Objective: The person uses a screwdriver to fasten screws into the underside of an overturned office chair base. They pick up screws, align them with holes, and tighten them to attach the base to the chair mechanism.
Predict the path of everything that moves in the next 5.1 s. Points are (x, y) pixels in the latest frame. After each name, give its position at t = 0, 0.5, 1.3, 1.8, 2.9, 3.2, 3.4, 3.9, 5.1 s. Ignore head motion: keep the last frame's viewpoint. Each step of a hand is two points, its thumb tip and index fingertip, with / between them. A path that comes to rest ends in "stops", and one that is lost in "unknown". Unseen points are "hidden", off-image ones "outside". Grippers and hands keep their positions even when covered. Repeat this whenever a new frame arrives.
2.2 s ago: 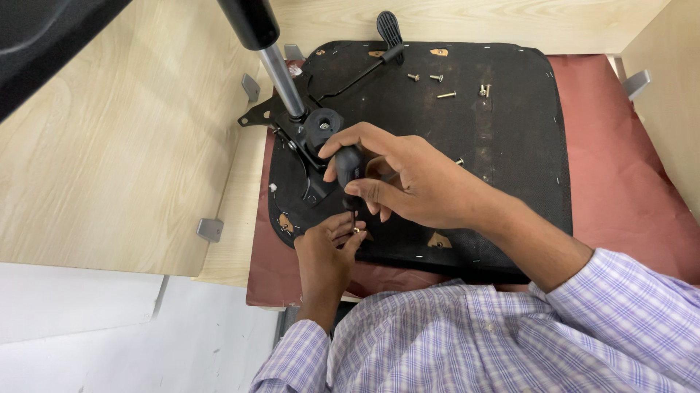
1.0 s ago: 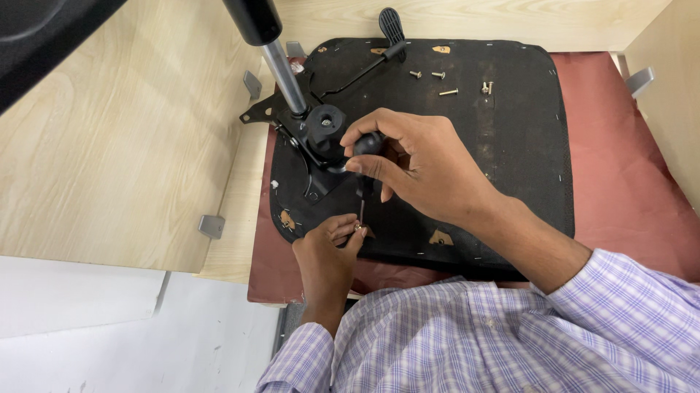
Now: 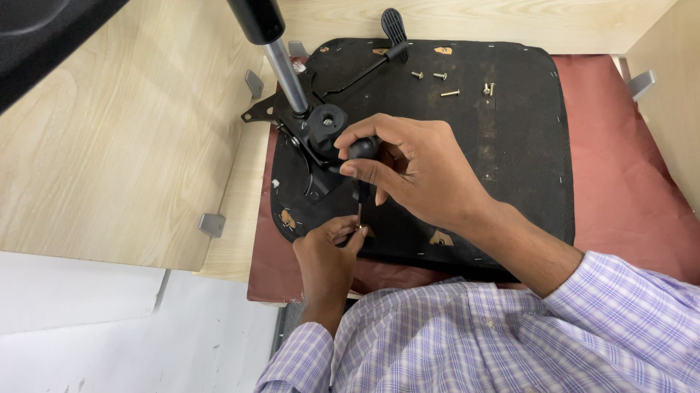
black-handled screwdriver: (362, 172) (353, 174) (347, 181) (348, 178) (361, 189) (355, 191) (358, 189) (360, 186) (364, 186)
right hand: (343, 169)/(343, 146) (339, 176)/(323, 142) (345, 195)/(315, 155) (345, 195)/(315, 146) (347, 211)/(334, 163) (349, 203)/(316, 162) (349, 203)/(327, 165) (349, 192)/(327, 166) (350, 215)/(362, 169)

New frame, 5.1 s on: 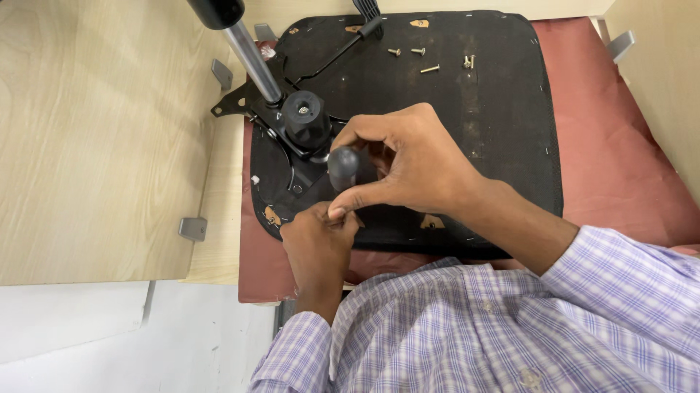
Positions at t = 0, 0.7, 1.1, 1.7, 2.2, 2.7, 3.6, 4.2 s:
black-handled screwdriver: (346, 177) (340, 170) (344, 167) (344, 167) (340, 179) (327, 187) (343, 175) (343, 182)
right hand: (333, 209)/(342, 159) (330, 199)/(331, 140) (328, 180)/(312, 142) (316, 172)/(307, 140) (313, 210)/(341, 155) (322, 208)/(306, 161) (322, 203)/(340, 144) (326, 212)/(347, 162)

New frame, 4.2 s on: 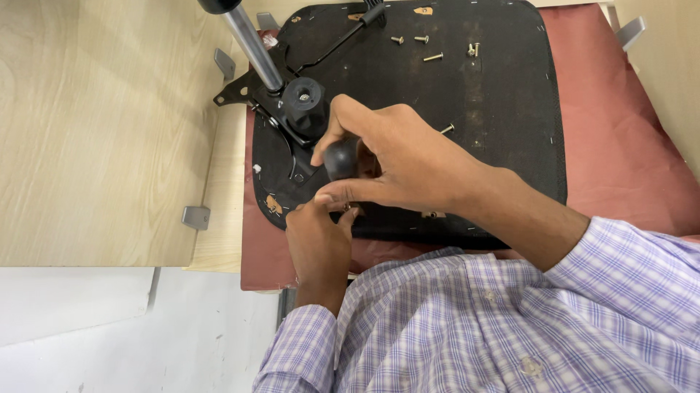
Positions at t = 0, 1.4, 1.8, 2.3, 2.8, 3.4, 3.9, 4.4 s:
black-handled screwdriver: (342, 169) (341, 168) (345, 170) (346, 170) (351, 163) (344, 162) (328, 172) (332, 180)
brass-colored screw: (349, 207) (349, 209) (351, 211) (351, 209) (349, 206) (344, 213) (335, 224) (333, 232)
left hand: (355, 213)/(340, 205) (348, 211)/(348, 202) (355, 214)/(349, 203) (357, 210)/(347, 201) (358, 210)/(348, 190) (353, 225)/(330, 191) (271, 213)/(280, 191) (280, 204)/(285, 191)
right hand: (324, 200)/(346, 148) (332, 190)/(315, 154) (333, 192)/(320, 158) (332, 191)/(318, 156) (334, 187)/(329, 154) (342, 175)/(315, 135) (327, 182)/(302, 146) (320, 200)/(318, 168)

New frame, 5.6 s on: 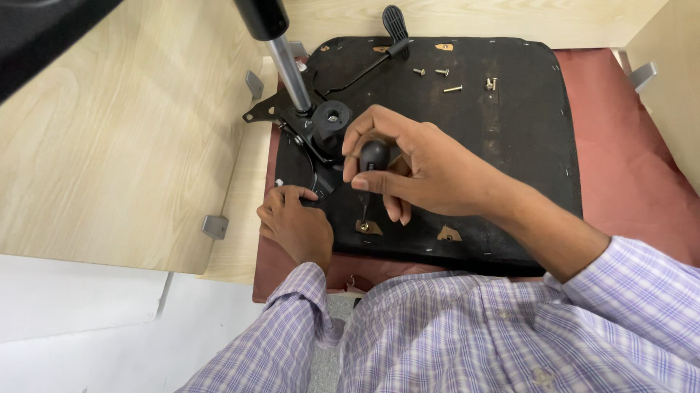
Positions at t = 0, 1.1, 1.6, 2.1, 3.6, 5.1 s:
black-handled screwdriver: (371, 174) (378, 181) (378, 172) (382, 162) (371, 182) (367, 164)
brass-colored screw: (364, 227) (367, 228) (371, 225) (376, 213) (371, 224) (373, 223)
right hand: (356, 182)/(353, 153) (358, 195)/(383, 147) (361, 186)/(374, 146) (388, 174)/(357, 152) (344, 208)/(354, 169) (364, 179)/(346, 141)

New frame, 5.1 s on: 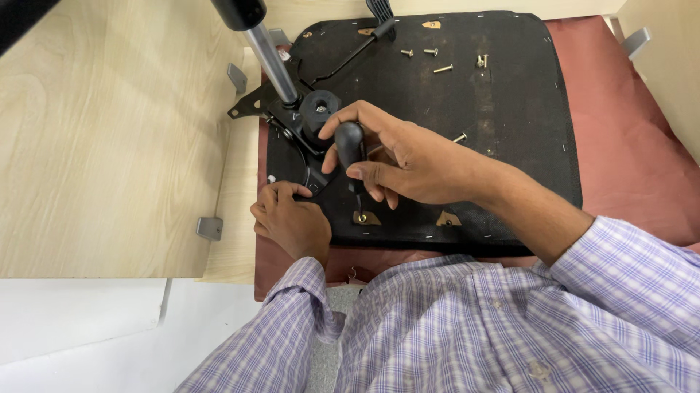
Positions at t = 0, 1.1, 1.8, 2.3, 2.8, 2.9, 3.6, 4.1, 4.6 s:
black-handled screwdriver: (352, 158) (366, 158) (369, 162) (380, 159) (375, 159) (387, 160) (377, 163) (370, 167) (371, 168)
right hand: (350, 174)/(329, 135) (355, 171)/(356, 143) (357, 185)/(353, 145) (352, 175)/(362, 144) (354, 182)/(362, 143) (353, 174)/(364, 147) (360, 181)/(365, 152) (351, 188)/(372, 142) (351, 193)/(363, 157)

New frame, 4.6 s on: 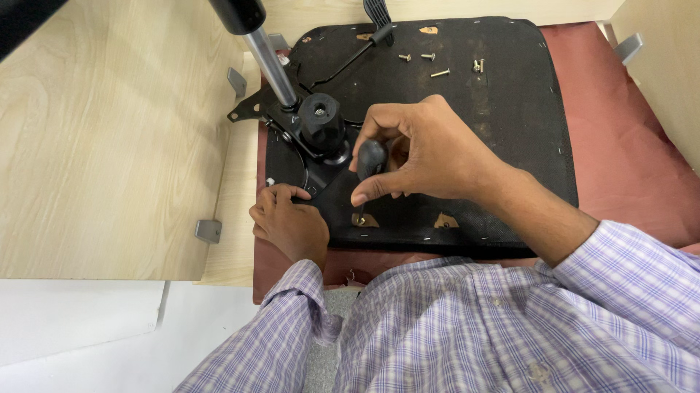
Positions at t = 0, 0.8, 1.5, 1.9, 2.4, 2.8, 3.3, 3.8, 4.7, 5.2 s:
black-handled screwdriver: (369, 170) (370, 161) (366, 166) (373, 160) (371, 169) (362, 163) (364, 158) (372, 155) (362, 175) (375, 167)
right hand: (349, 195)/(361, 159) (357, 179)/(357, 143) (360, 184)/(352, 154) (366, 171)/(380, 137) (351, 188)/(376, 144) (362, 175)/(341, 145) (354, 173)/(347, 144) (362, 168)/(363, 136) (361, 191)/(347, 176) (360, 184)/(354, 152)

